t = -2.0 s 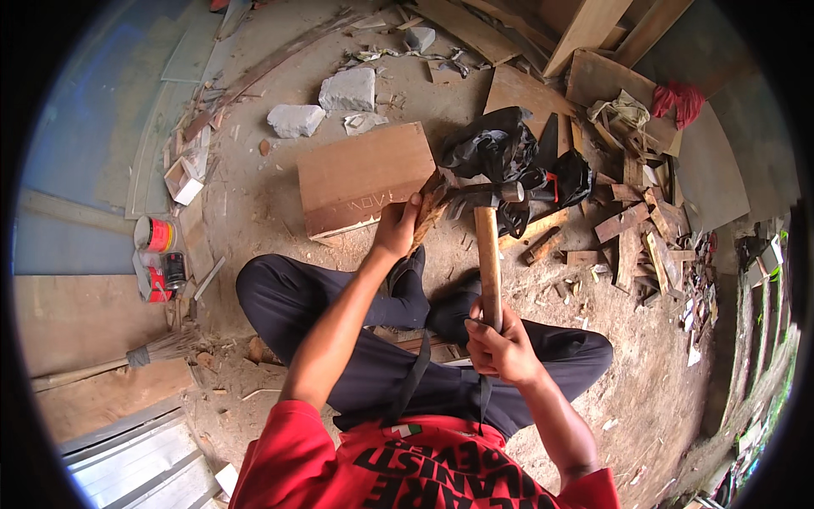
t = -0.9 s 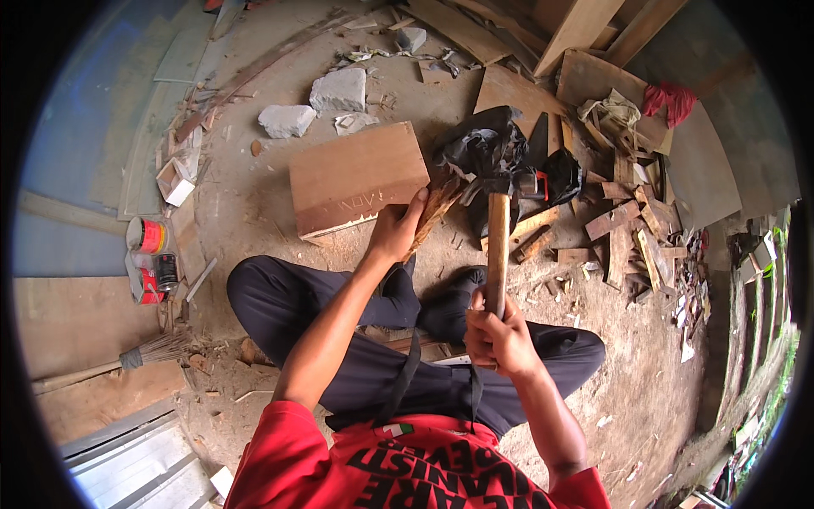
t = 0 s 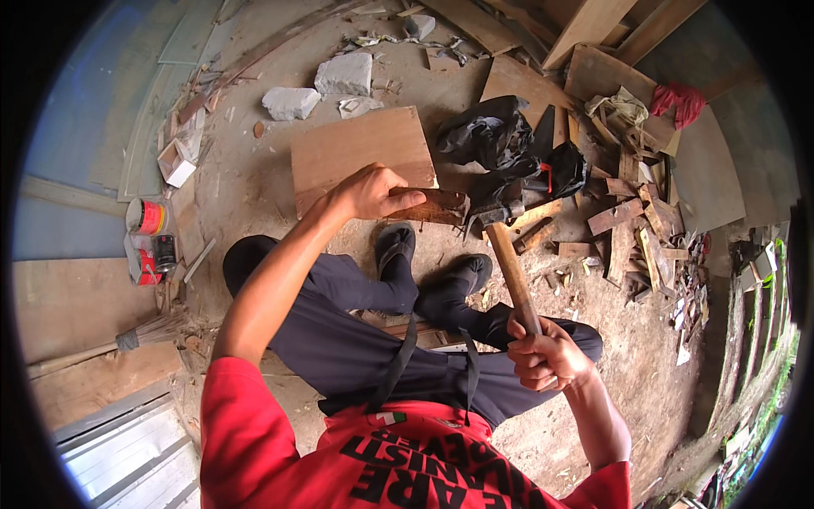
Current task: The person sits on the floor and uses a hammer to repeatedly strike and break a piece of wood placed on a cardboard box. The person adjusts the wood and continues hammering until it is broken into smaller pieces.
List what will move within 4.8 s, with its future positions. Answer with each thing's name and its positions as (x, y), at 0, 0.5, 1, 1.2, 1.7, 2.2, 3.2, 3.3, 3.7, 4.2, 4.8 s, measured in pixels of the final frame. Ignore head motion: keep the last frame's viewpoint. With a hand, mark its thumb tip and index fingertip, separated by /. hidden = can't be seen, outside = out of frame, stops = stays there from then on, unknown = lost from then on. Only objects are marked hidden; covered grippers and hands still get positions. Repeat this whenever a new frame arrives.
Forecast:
claw hammer with wooden handle: (511, 270) (509, 245) (496, 286) (481, 279) (484, 257) (469, 263) (474, 281) (474, 280) (471, 284) (470, 275) (460, 288)
short weathered piece of wood: (420, 205) (416, 234) (422, 238) (421, 222) (424, 211) (418, 220) (421, 247) (421, 246) (417, 254) (418, 241) (439, 210)
left hand: (424, 200)/(391, 203) (424, 207)/(415, 246) (423, 226)/(386, 243) (416, 211)/(390, 227) (414, 199)/(403, 203) (411, 198)/(396, 216) (421, 224)/(421, 232) (420, 224)/(422, 235) (417, 228)/(417, 259) (421, 230)/(412, 243) (427, 199)/(422, 210)
right hand: (515, 347)/(523, 335) (531, 282)/(505, 299) (529, 319)/(540, 303) (515, 324)/(516, 311) (506, 294)/(510, 282) (484, 300)/(493, 281) (483, 320)/(488, 301) (482, 319)/(487, 301) (481, 323)/(487, 305) (482, 311)/(489, 307) (503, 317)/(472, 341)

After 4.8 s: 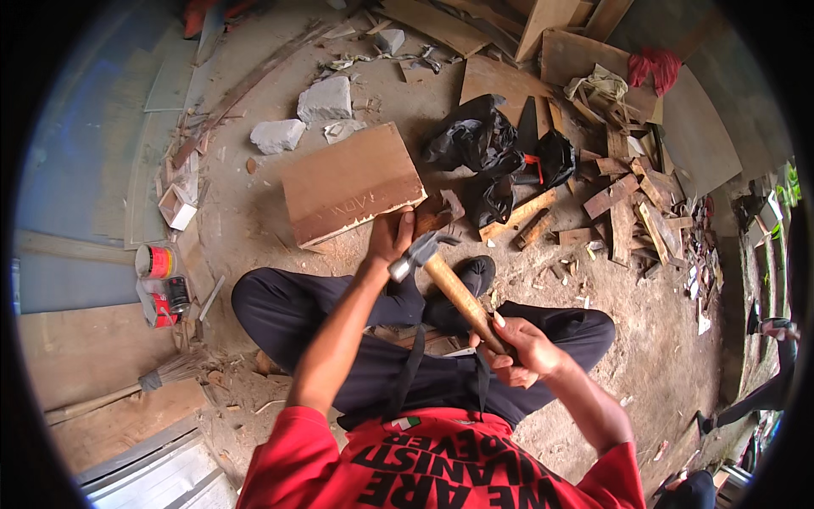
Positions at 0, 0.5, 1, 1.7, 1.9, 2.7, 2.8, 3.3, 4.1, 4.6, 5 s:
claw hammer with wooden handle: (455, 291) (482, 279) (484, 266) (450, 248) (473, 243) (559, 256) (562, 254) (535, 265) (521, 270) (520, 259) (497, 247)
short weathered piece of wood: (429, 219) (437, 225) (443, 217) (445, 216) (420, 210) (430, 223) (448, 221) (491, 221) (453, 227) (447, 222) (438, 232)
left hand: (415, 210)/(413, 222) (445, 271)/(449, 258) (449, 257)/(438, 258) (442, 247)/(426, 237) (435, 234)/(423, 237) (440, 234)/(442, 234) (464, 233)/(464, 230) (509, 236)/(502, 234) (467, 238)/(456, 241) (438, 213)/(451, 217) (430, 223)/(440, 225)
right hand: (501, 314)/(474, 342) (517, 315)/(500, 333) (503, 292)/(494, 315) (451, 274)/(457, 287) (472, 276)/(474, 287) (556, 285)/(567, 285) (560, 286)/(571, 285) (542, 295)/(553, 293) (525, 297)/(537, 295) (529, 291)/(532, 293) (494, 283)/(507, 283)

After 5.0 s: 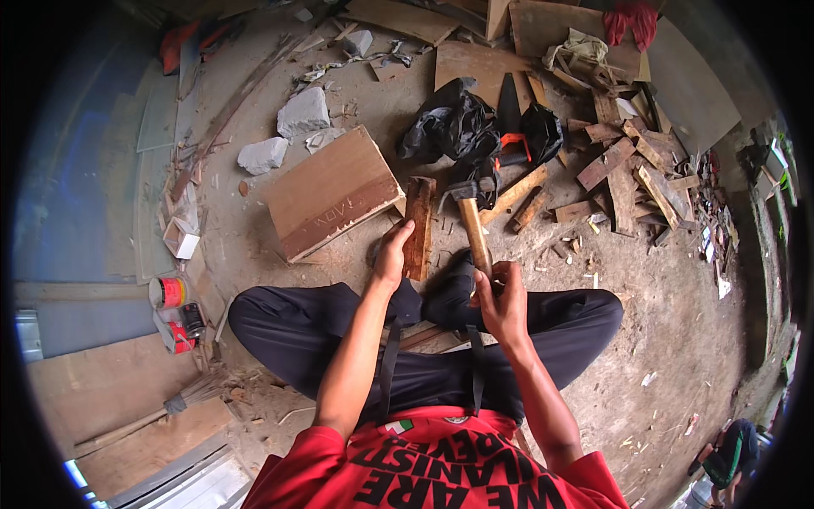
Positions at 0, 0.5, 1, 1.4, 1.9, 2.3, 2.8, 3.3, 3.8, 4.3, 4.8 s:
claw hammer with wooden handle: (476, 237) (461, 258) (451, 267) (441, 262) (434, 273) (434, 272) (427, 269) (423, 270) (444, 268) (447, 265) (477, 247)
short weathered piece of wood: (417, 229) (419, 226) (413, 227) (400, 231) (398, 234) (399, 231) (400, 229) (396, 233) (411, 232) (409, 241) (388, 240)
left hand: (406, 221)/(419, 221) (405, 210)/(408, 226) (399, 214)/(400, 211) (402, 248)/(395, 219) (417, 242)/(404, 227) (409, 233)/(399, 219) (409, 236)/(400, 226) (409, 241)/(406, 222) (423, 247)/(417, 223) (394, 221)/(403, 239) (365, 216)/(391, 228)
right hand: (477, 275)/(492, 274) (464, 300)/(483, 295) (466, 284)/(453, 316) (457, 280)/(447, 310) (448, 291)/(440, 322) (434, 296)/(443, 317) (427, 304)/(439, 319) (420, 304)/(433, 316) (444, 297)/(457, 314) (458, 278)/(455, 304) (464, 279)/(473, 276)

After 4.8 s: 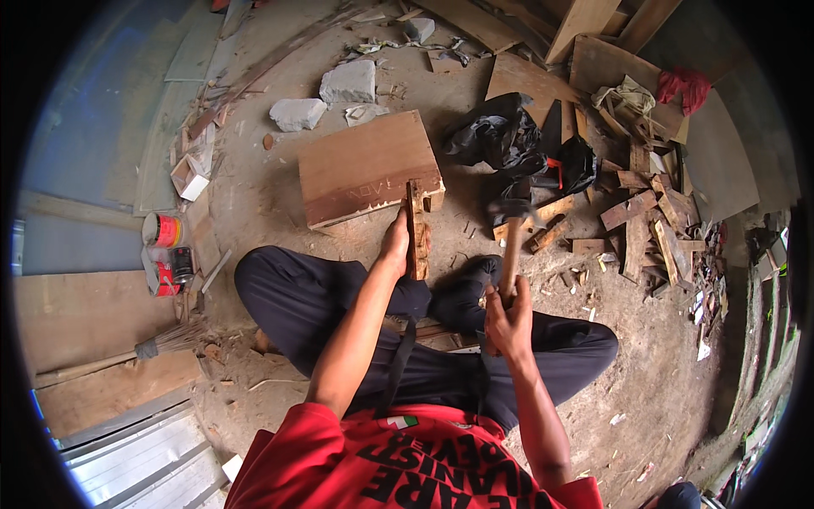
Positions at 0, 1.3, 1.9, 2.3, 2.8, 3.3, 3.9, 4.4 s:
claw hammer with wooden handle: (510, 258) (469, 273) (434, 231) (439, 233) (401, 208) (417, 186) (428, 144) (423, 178)
short weathered piece of wood: (417, 230) (365, 181) (362, 185) (386, 178) (395, 181) stops
left hand: (401, 201)/(423, 220) (358, 190)/(348, 177) (361, 193)/(346, 178) (375, 192)/(361, 181) (383, 195)/(373, 186) stops
right hand: (491, 286)/(499, 285) (457, 299)/(461, 308) (432, 262)/(437, 269) (432, 264)/(435, 274) (406, 237)/(419, 241) (420, 221)/(432, 222) (414, 188)/(426, 187) (407, 210)/(420, 203)

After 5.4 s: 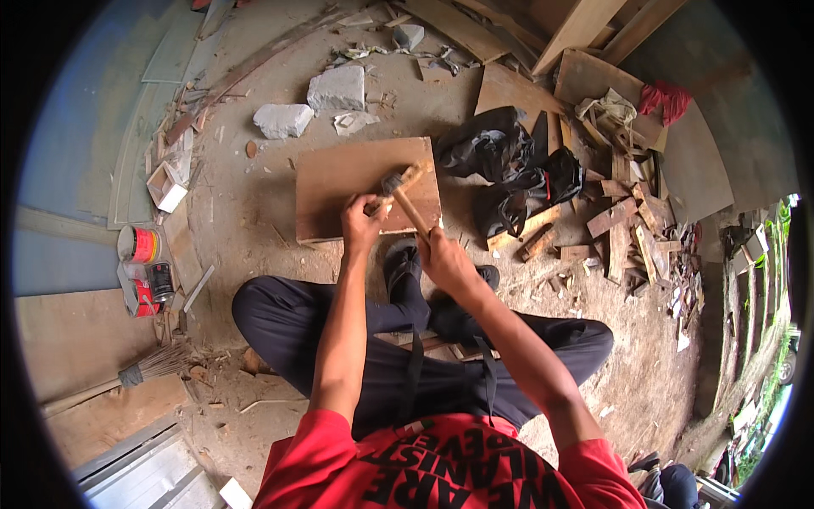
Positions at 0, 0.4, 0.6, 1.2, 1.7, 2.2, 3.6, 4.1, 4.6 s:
claw hammer with wooden handle: (410, 210) (479, 203) (494, 199) (452, 226) (432, 208) (444, 208) (466, 197) (470, 184) (453, 183)
short weathered piece of wood: (396, 190) (383, 175) (408, 186) (406, 194) (408, 196) (410, 193) stops
left hand: (384, 205)/(375, 197) (364, 203)/(379, 198) (382, 215)/(400, 202) (395, 208)/(385, 189) (394, 211)/(388, 196) (396, 211)/(392, 195) stops
right hand: (420, 236)/(435, 232) (451, 235)/(460, 244) (448, 231)/(461, 237) (448, 260)/(450, 266) (445, 234)/(452, 248) (449, 233)/(454, 241) (466, 223)/(467, 234) (466, 216)/(466, 229) (451, 211)/(458, 228)

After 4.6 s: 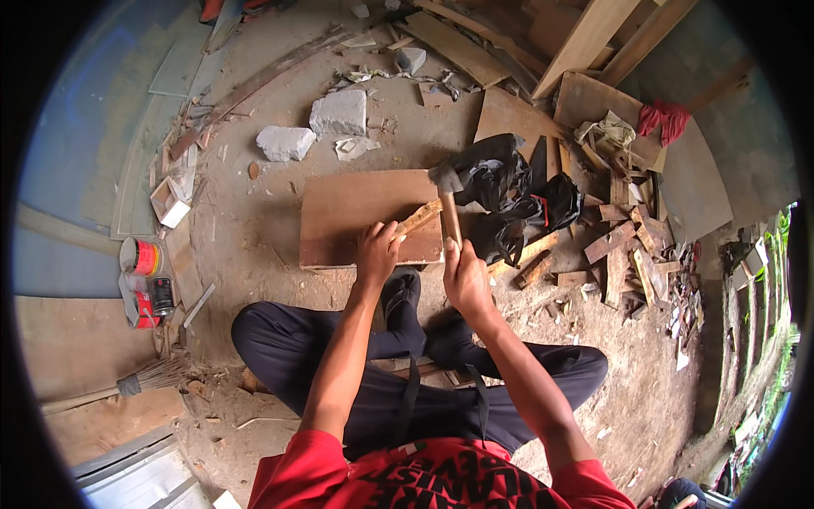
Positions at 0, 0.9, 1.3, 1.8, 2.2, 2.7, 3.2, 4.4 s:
claw hammer with wooden handle: (450, 214) (450, 219) (447, 215) (448, 219) (489, 241) (495, 217) (407, 197) (369, 95)
short weathered piece of wood: (415, 220) (413, 221) (417, 218) (411, 219) (417, 240) hidden hidden hidden
left hand: (397, 237)/(394, 221) (403, 238)/(395, 223) (404, 234)/(399, 217) (403, 235)/(394, 221) (412, 254)/(404, 236) (379, 221)/(375, 222) (329, 216)/(312, 206) (283, 41)/(277, 47)
right hand: (448, 242)/(455, 258) (455, 245)/(462, 260) (453, 237)/(461, 251) (453, 238)/(456, 261) (460, 267)/(470, 277) (479, 242)/(489, 240) (427, 225)/(434, 211) (380, 66)/(399, 57)

